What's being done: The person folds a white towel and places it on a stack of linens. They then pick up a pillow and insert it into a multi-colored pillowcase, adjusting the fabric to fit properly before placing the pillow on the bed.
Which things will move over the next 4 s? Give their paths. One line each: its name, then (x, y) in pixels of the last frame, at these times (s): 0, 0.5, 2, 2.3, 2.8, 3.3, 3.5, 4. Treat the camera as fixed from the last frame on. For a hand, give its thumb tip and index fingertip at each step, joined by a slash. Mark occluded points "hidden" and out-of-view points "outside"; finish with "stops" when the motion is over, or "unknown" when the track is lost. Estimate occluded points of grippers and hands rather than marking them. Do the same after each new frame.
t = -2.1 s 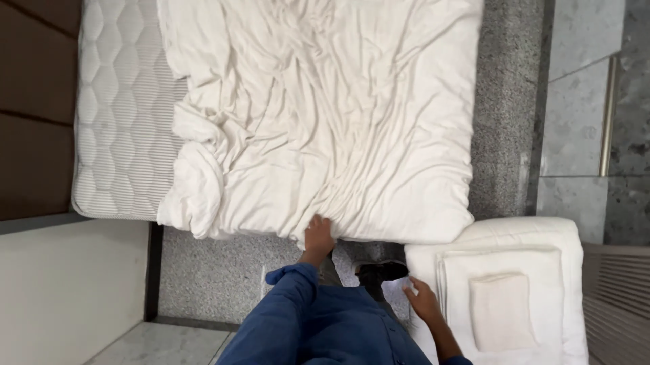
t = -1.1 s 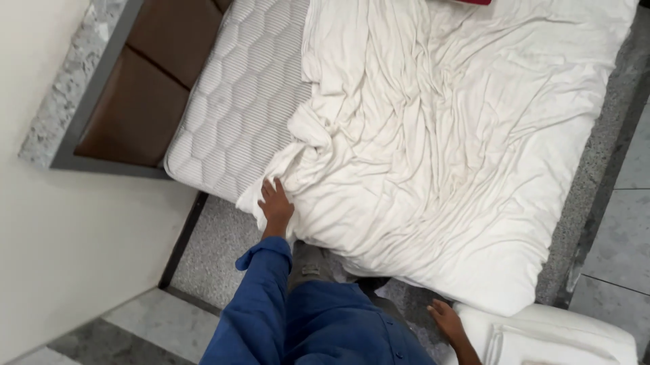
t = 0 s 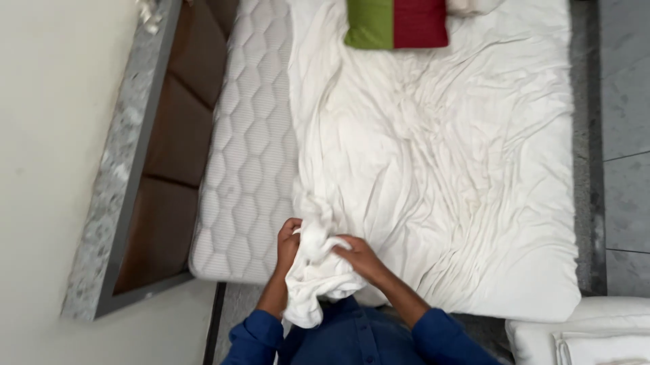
white bed sheet: (427, 162) (446, 155) (452, 159) stops
green, red and cream pillowcase: (396, 22) (396, 22) (401, 50) (413, 50) (435, 182) (367, 250) (365, 247) (360, 253)
left hand: (306, 234)/(307, 224) (373, 185)/(367, 168) (378, 159)/(359, 147) (378, 162)/(358, 150) (368, 161)/(348, 145) (321, 214)/(326, 217) (321, 250)/(315, 259) (339, 270)/(312, 265)
right hand: (336, 250)/(330, 241) (409, 199)/(415, 178) (415, 5)/(422, 0) (410, 20)/(427, 6) (454, 207)/(464, 193) (419, 282)/(406, 255) (405, 282)/(401, 263) (399, 259)/(417, 242)

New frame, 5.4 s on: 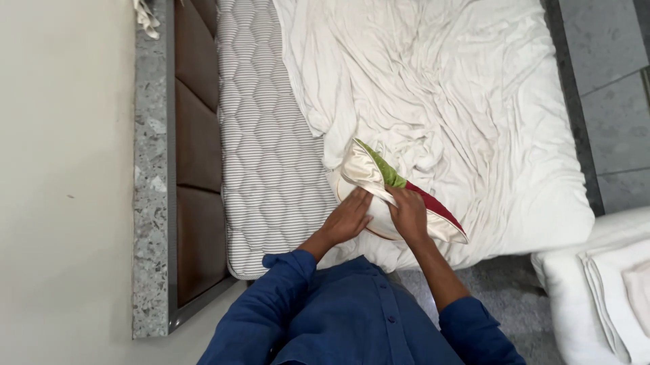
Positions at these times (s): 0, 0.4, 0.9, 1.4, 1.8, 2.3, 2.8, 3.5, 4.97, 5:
green, red and cream pillowcase: (391, 182) (387, 186) (385, 181) (384, 181) (387, 183) (388, 182) (390, 182) (395, 180) (437, 195) (438, 195)
white pillow insert: (376, 214) (372, 209) (369, 208) (366, 206) (367, 213) (368, 212) (368, 210) (375, 204) (413, 211) (415, 211)
left hand: (372, 217)/(371, 191) (380, 219)/(366, 180) (369, 200)/(359, 183) (375, 209)/(356, 173) (367, 205)/(354, 177) (370, 203)/(355, 181) (373, 203)/(355, 178) (366, 198)/(357, 183) (393, 203)/(396, 196) (395, 205)/(398, 197)
right hand: (389, 203)/(388, 185) (384, 194)/(384, 189) (375, 194)/(380, 183) (369, 185)/(371, 182) (360, 196)/(366, 189) (373, 191)/(375, 193) (377, 186)/(382, 190) (392, 182)/(399, 179) (446, 236)/(458, 218) (448, 236)/(460, 217)

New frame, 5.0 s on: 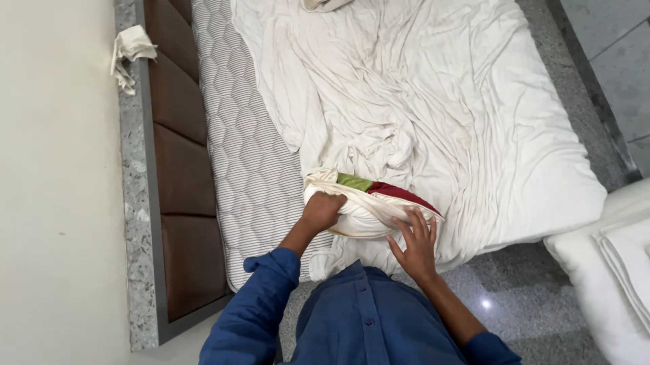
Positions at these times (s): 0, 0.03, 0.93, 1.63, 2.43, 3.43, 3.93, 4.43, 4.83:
green, red and cream pillowcase: (376, 197) (377, 197) (362, 186) (359, 185) (361, 188) (357, 191) stops
white pillow insert: (355, 217) (357, 217) (359, 214) (352, 216) (351, 223) (347, 228) stops
left hand: (338, 212)/(341, 205) (340, 214)/(342, 206) (354, 217)/(347, 207) (385, 220)/(354, 198) (377, 217)/(367, 205) (385, 217)/(369, 205) (382, 212)/(373, 197) (380, 213)/(375, 199) (377, 221)/(376, 208)
right hand: (388, 236)/(395, 217) (390, 236)/(398, 215) (387, 191)/(387, 174) (390, 190)/(390, 186) (383, 196)/(384, 190) (389, 207)/(386, 185) (390, 208)/(386, 184) (395, 204)/(388, 184) (393, 196)/(395, 184)

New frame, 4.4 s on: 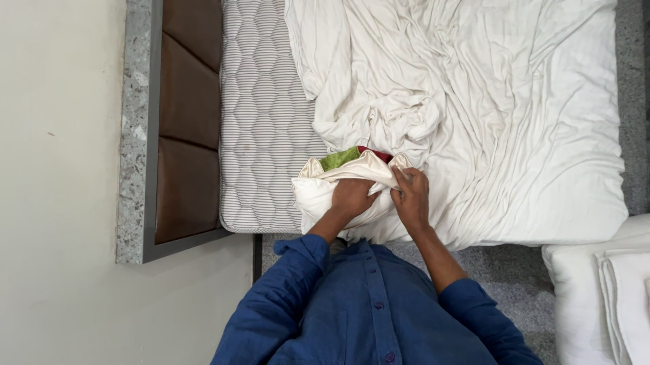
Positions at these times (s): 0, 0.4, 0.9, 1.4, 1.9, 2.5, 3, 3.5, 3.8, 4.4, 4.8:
green, red and cream pillowcase: (357, 165) (357, 167) (356, 169) (358, 176) (358, 175) (357, 176) (388, 161) (380, 181) (375, 185) (356, 186) (340, 184)
white pillow insert: (338, 201) (340, 202) (339, 206) (343, 210) (343, 210) (345, 208) (361, 185) (356, 199) (357, 205) (338, 203) (313, 206)
left hand: (377, 194)/(376, 179) (372, 202)/(375, 188) (379, 208)/(376, 192) (380, 219)/(375, 205) (390, 220)/(378, 182) (376, 217)/(384, 204) (368, 185)/(373, 171) (363, 191)/(317, 160) (362, 202)/(329, 163) (334, 187)/(320, 164) (319, 193)/(311, 161)
right hand: (395, 190)/(394, 167) (396, 181)/(401, 169) (394, 178)/(394, 172) (393, 183)/(392, 178) (399, 186)/(405, 178) (396, 182)/(399, 177) (403, 189)/(400, 178) (385, 222)/(395, 186) (366, 207)/(387, 173) (355, 188)/(353, 179) (335, 195)/(334, 190)

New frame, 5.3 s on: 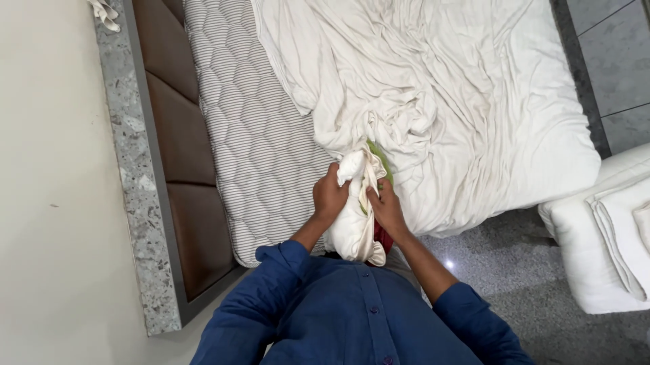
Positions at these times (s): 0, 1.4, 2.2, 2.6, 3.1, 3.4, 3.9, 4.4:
green, red and cream pillowcase: (374, 185) (363, 167) (362, 166) (355, 171) (356, 173) (357, 170) (359, 161) (370, 160)
left hand: (350, 180)/(341, 168) (359, 215)/(354, 193) (359, 219)/(356, 196) (366, 235)/(360, 197) (369, 227)/(368, 207) (371, 226)/(371, 209) (369, 212)/(370, 191) (352, 175)/(344, 156)
right hand: (368, 188)/(372, 182) (380, 197)/(385, 180) (395, 186)/(396, 174) (368, 192)/(368, 172) (371, 185)/(376, 176) (372, 180)/(379, 173) (373, 169)/(379, 160) (367, 229)/(389, 200)

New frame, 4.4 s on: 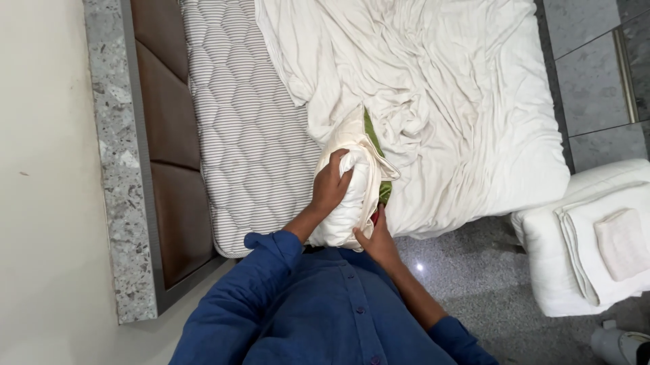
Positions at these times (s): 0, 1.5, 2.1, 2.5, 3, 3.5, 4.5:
green, red and cream pillowcase: (370, 157) (375, 155) (368, 171) (363, 168) (369, 180) (363, 171) (356, 176)
white pillow insert: (345, 203) (354, 183) (347, 208) (345, 204) (351, 220) (347, 217) (341, 221)
left hand: (351, 170)/(345, 150) (372, 192)/(373, 185) (393, 218)/(371, 185) (396, 204)/(387, 187) (391, 220)/(393, 207) (398, 216)/(392, 176) (380, 214)/(391, 206)
right hand: (358, 225)/(382, 198) (400, 196)/(418, 182) (388, 177)/(391, 177) (403, 157)/(401, 163) (406, 161)/(408, 161) (397, 191)/(396, 177) (388, 184)/(392, 174)

